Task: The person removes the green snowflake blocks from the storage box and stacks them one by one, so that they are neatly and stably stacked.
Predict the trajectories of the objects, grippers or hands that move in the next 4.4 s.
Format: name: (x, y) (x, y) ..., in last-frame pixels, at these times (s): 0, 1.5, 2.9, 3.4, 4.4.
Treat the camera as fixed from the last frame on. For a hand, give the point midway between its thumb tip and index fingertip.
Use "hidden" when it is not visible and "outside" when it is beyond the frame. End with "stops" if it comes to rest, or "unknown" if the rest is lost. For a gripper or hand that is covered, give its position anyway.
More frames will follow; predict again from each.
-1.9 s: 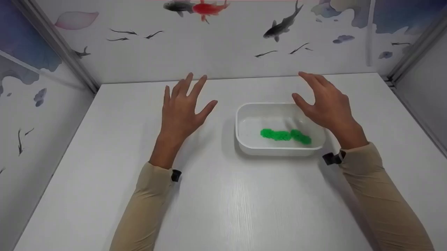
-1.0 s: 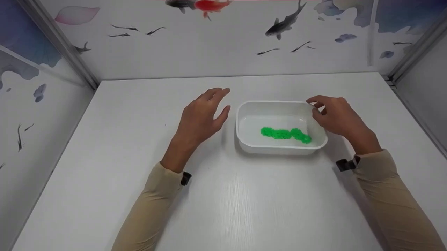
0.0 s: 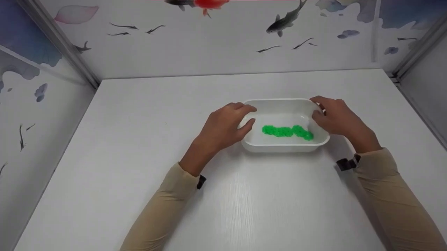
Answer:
green snowflake block: (268, 130) (272, 131) (267, 123) (252, 117) (219, 124)
left hand: (257, 117) (279, 130) (274, 123) (260, 120) (228, 125)

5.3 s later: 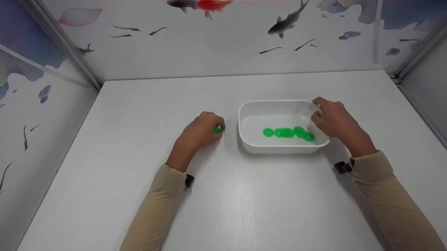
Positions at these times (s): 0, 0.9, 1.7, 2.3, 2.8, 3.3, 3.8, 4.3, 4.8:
green snowflake block: (268, 132) (268, 132) (268, 132) (268, 132) (269, 132) (269, 133) (269, 133) (271, 127) (262, 116)
left hand: (226, 133) (245, 112) (268, 123) (279, 129) (275, 133) (273, 137) (272, 137) (278, 127) (272, 117)

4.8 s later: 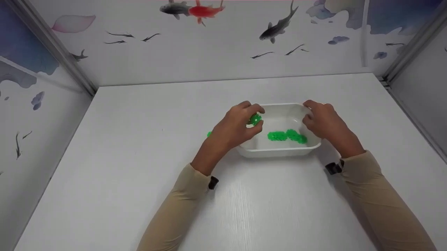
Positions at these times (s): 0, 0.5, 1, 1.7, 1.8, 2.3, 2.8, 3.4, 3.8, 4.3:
green snowflake block: (255, 119) (240, 113) (218, 117) (213, 127) (213, 129) (211, 133) stops
left hand: (265, 120) (249, 116) (227, 120) (222, 129) (222, 130) (220, 134) stops

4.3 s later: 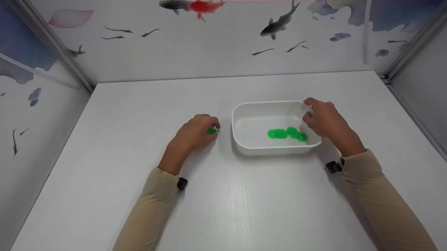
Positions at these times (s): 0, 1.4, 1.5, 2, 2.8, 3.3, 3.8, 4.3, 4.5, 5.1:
left hand: (222, 132) (264, 128) (268, 128) (284, 131) (280, 138) (280, 136) stops

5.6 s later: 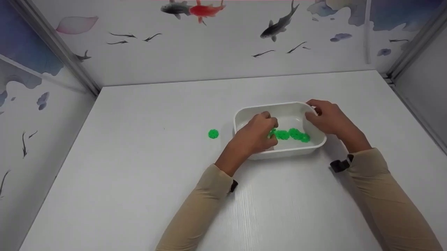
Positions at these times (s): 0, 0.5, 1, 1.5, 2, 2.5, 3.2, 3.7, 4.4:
green snowflake block: (272, 132) (268, 126) (255, 128) (241, 123) (217, 122) (211, 126) (210, 128) (211, 132) (213, 132)
left hand: (277, 133) (275, 128) (263, 130) (248, 126) (226, 125) (218, 128) (218, 130) (220, 133) (220, 134)

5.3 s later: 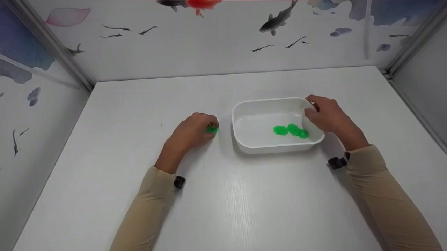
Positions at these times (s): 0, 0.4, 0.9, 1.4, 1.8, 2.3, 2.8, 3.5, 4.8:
left hand: (220, 131) (220, 131) (226, 121) (241, 122) (254, 123) (280, 127) (289, 129) (289, 133) (283, 129)

